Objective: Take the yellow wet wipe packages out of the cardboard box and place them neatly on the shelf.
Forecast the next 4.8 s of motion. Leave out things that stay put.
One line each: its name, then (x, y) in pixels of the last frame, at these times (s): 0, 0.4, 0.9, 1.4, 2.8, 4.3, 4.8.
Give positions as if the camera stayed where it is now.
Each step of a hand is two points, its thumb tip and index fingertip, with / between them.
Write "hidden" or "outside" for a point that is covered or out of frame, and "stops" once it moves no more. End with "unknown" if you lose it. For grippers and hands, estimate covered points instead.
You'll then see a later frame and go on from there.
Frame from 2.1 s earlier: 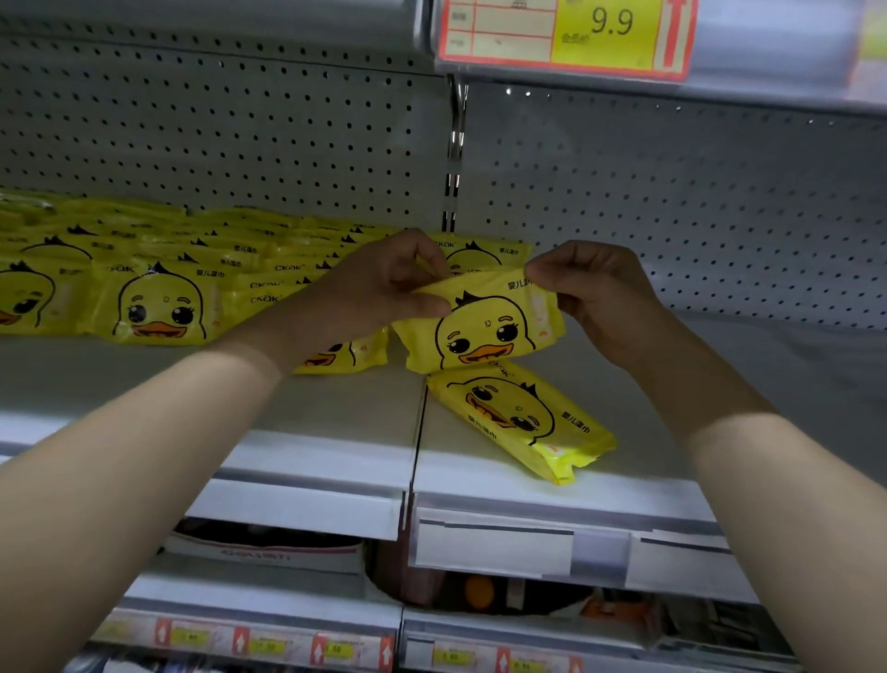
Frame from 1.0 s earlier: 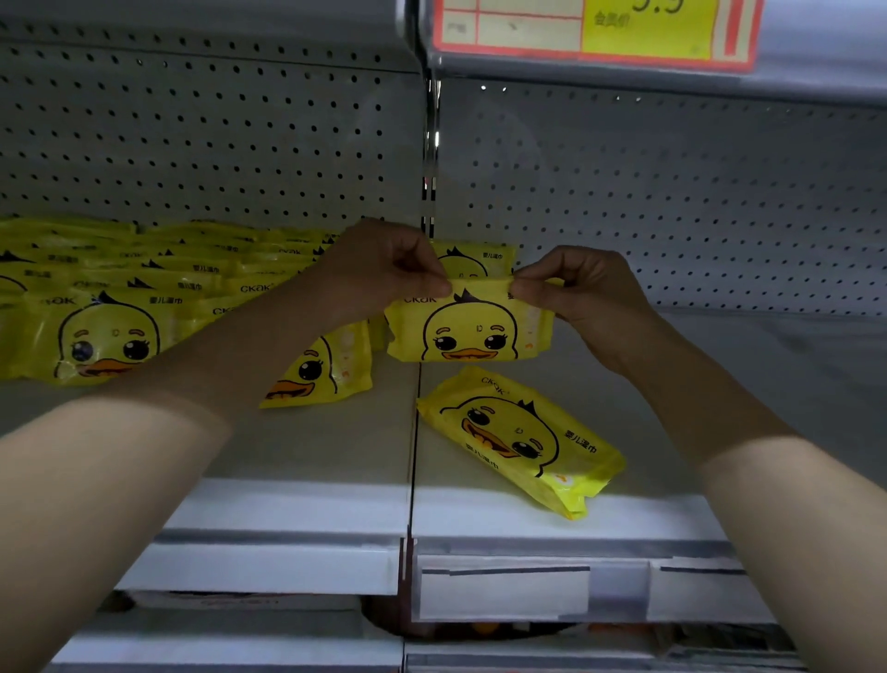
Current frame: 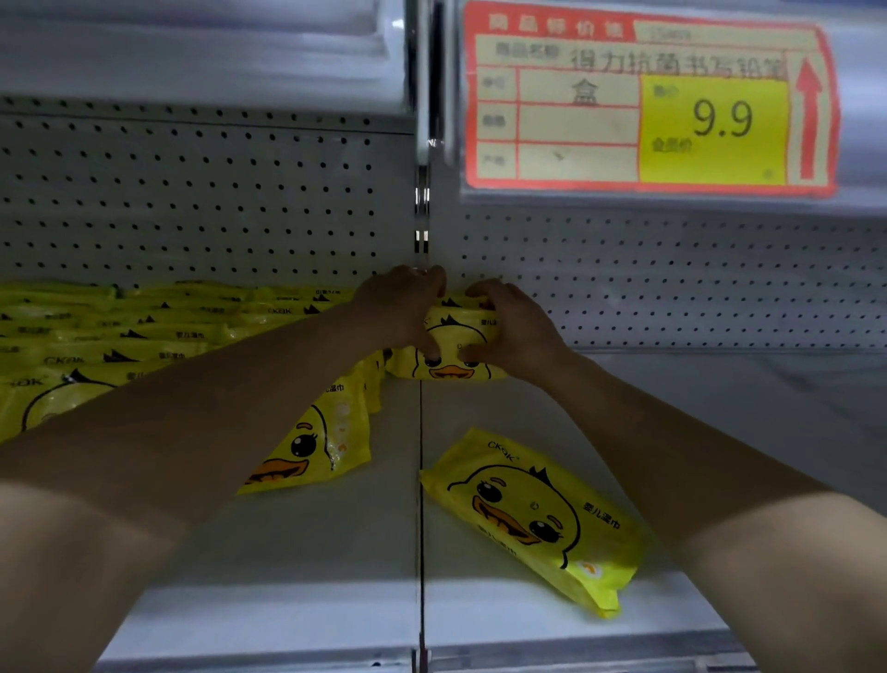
yellow duck wet wipe pack: (449, 343) (467, 336) (477, 350) (477, 350) (477, 350) hidden hidden
yellow duck wet wipe pack: (534, 518) (534, 518) (537, 515) (544, 455) (509, 460) (452, 360) (521, 550)
left hand: (440, 360)/(434, 293) (471, 349)/(465, 299) (514, 440)/(508, 428) (485, 409)/(487, 390) (473, 392)/(459, 381) (432, 396)/(412, 311) outside
right hand: (460, 360)/(470, 296) (504, 343)/(522, 298) (553, 415)/(552, 404) (573, 430)/(582, 416) (520, 382)/(525, 380) (474, 399)/(514, 317) outside

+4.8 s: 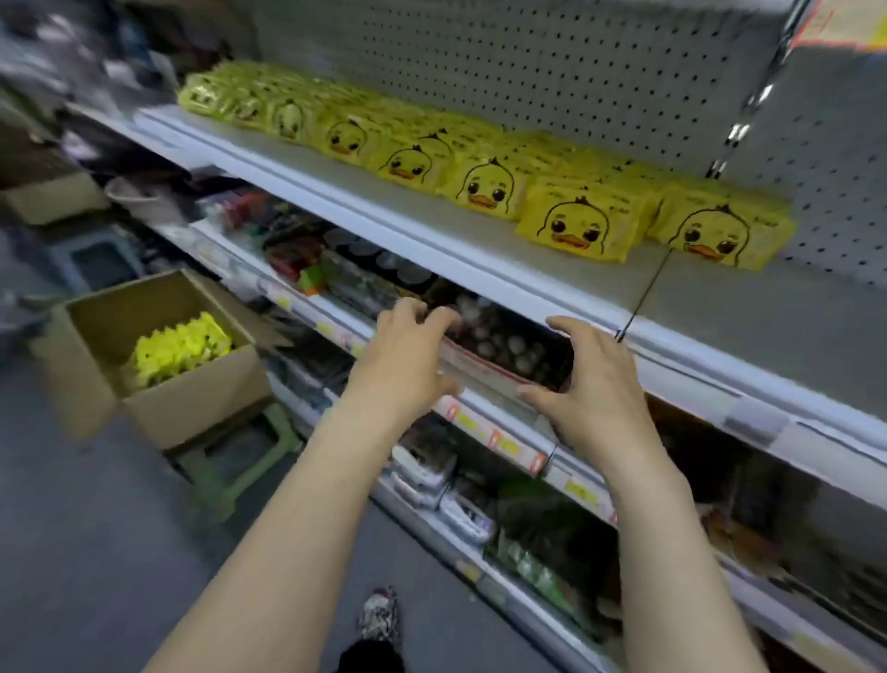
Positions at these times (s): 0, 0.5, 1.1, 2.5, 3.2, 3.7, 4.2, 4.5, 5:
yellow duck wet wipe pack: hidden hidden hidden (128, 350) (129, 372) (127, 346) (107, 296) (139, 258) (296, 195)
yellow duck wet wipe pack: hidden hidden hidden (195, 364) (213, 400) (171, 369) (155, 333) (180, 309) (311, 261)
left hand: (453, 378)/(449, 315) (236, 407)/(224, 341) (33, 329)/(28, 284) (115, 348)/(141, 343) (126, 366)/(142, 367) (136, 337)/(143, 341) (100, 305)/(124, 298) (133, 272)/(152, 258) (276, 207)/(331, 178)
right hand: (508, 387)/(539, 316) (274, 400)/(296, 324) (74, 328)/(101, 278) (192, 362)/(218, 357) (213, 399)/(233, 394) (176, 358)/(194, 368) (154, 342)/(180, 338) (190, 329)/(211, 319) (335, 276)/(360, 256)

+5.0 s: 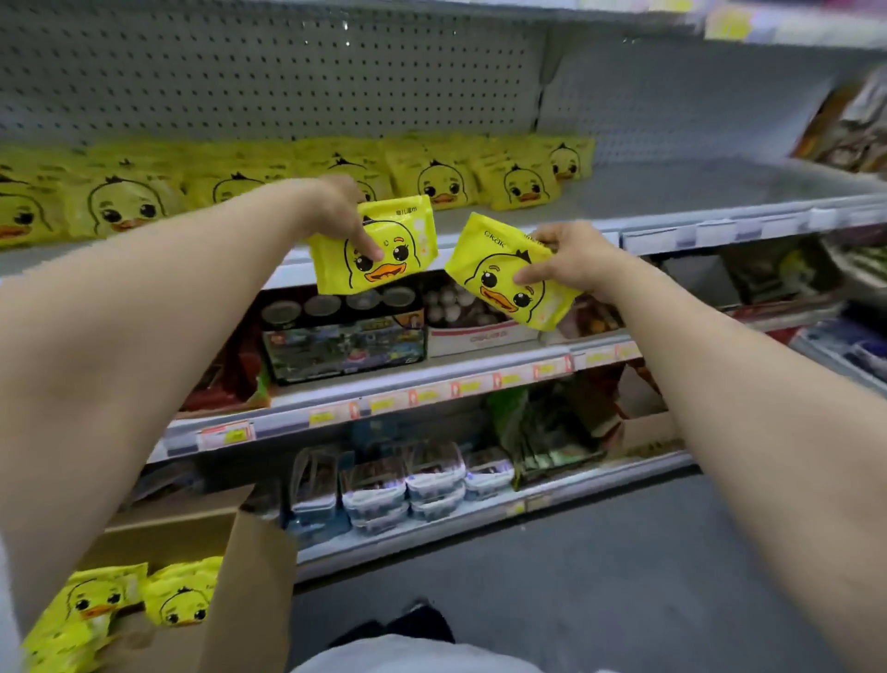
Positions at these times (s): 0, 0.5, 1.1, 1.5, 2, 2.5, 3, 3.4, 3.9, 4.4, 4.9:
yellow duck wet wipe pack: (374, 247) (465, 161) (569, 148) (573, 166) (559, 170) hidden hidden hidden hidden hidden hidden
yellow duck wet wipe pack: (511, 273) (567, 172) (628, 162) (656, 165) (633, 158) (599, 153) (598, 152) (613, 147) hidden hidden hidden
left hand: (395, 261)/(370, 220) (473, 170)/(462, 142) (576, 151)/(565, 126) (581, 169)/(572, 141) (568, 160)/(559, 135) (579, 153)/(556, 136) (561, 161)/(540, 132) (483, 187)/(457, 149) (214, 399)/(129, 352) (2, 610)/outside outside
right hand: (517, 279)/(521, 253) (574, 182)/(575, 163) (633, 165)/(625, 152) (658, 170)/(650, 161) (628, 168)/(618, 158) (582, 166)/(570, 148) (571, 166)/(566, 133) (504, 176)/(487, 130) (270, 345)/(214, 291) (74, 521)/(6, 488) (39, 601)/(32, 569)

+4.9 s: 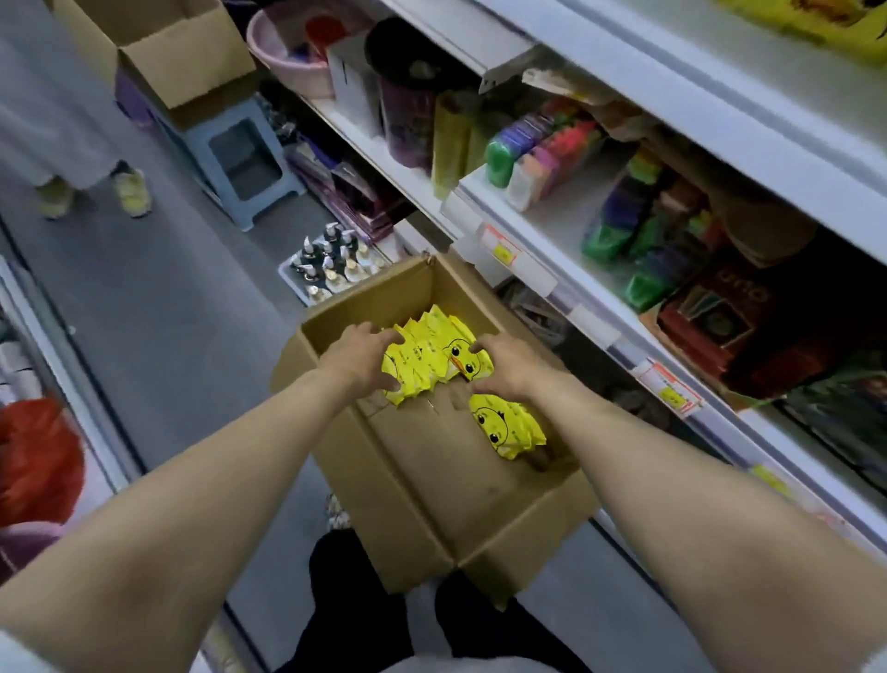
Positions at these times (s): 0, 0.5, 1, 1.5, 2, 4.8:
yellow duck wet wipe pack: (401, 377) (401, 377) (390, 383) (386, 385) (381, 387) outside
yellow duck wet wipe pack: (466, 355) (466, 355) (458, 355) (451, 376) (443, 401) outside
left hand: (397, 389)/(399, 339) (378, 374)/(398, 349) (383, 376)/(405, 361) unknown
right hand: (465, 390)/(471, 350) (448, 379)/(472, 365) (456, 364)/(475, 361) (464, 366)/(473, 374) (441, 388)/(460, 396) outside

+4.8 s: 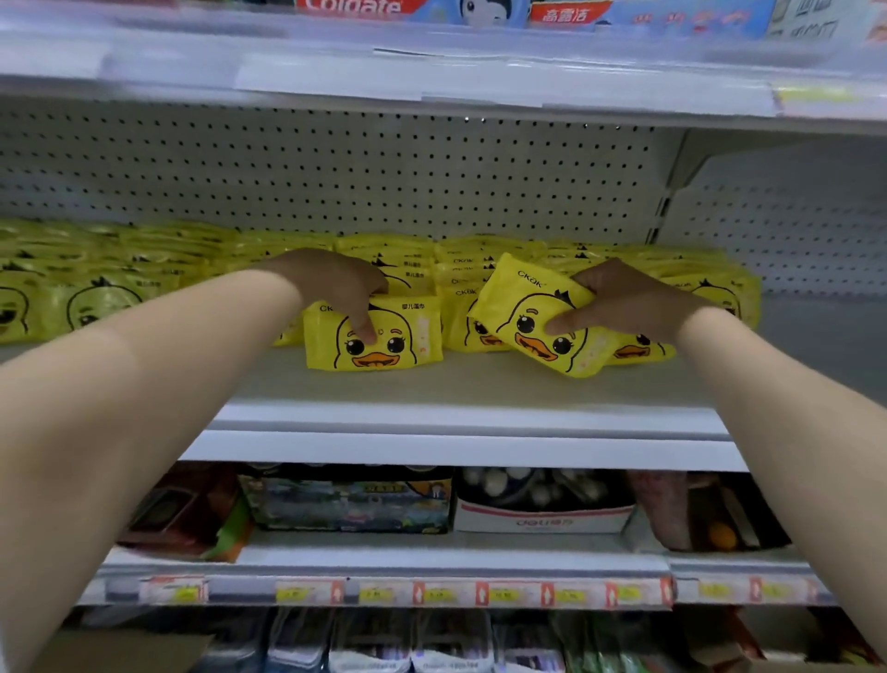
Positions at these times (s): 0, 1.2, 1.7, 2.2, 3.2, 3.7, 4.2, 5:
yellow duck wet wipe pack: (546, 316) (501, 329) (515, 334) stops
left hand: (386, 333)/(384, 296) (366, 331)/(380, 278) (230, 517)/(232, 431) outside outside outside outside outside
right hand: (545, 332)/(549, 316) (512, 331)/(523, 274) (401, 487)/(414, 403) outside outside outside outside outside

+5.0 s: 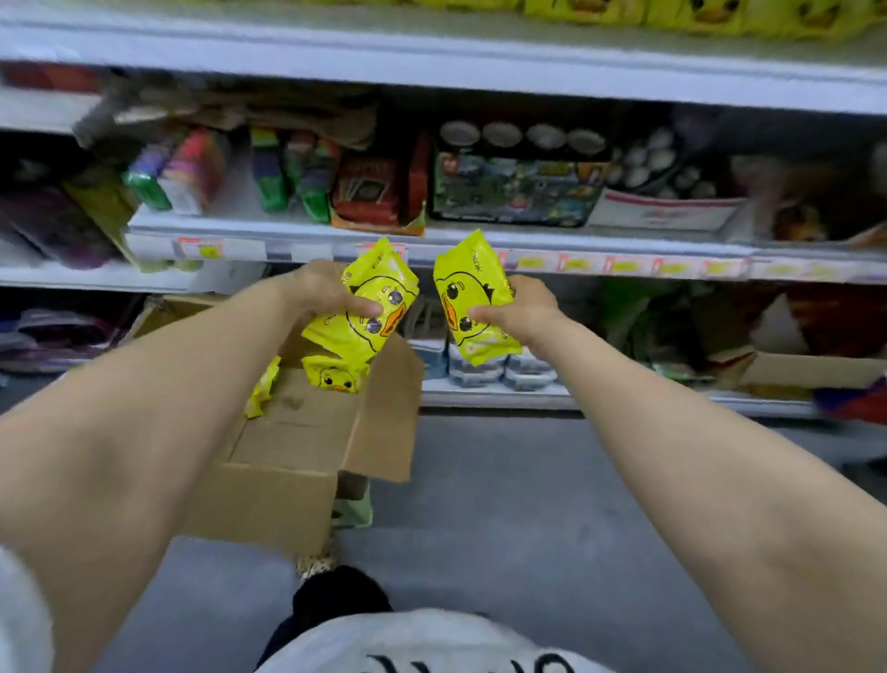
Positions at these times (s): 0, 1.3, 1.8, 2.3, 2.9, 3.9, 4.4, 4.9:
yellow duck wet wipe pack: (364, 304) hidden hidden (803, 16) (825, 11) (863, 4) outside outside
yellow duck wet wipe pack: (477, 298) outside outside outside outside outside hidden hidden
right hand: (467, 312)/(483, 302) outside outside outside outside outside outside outside

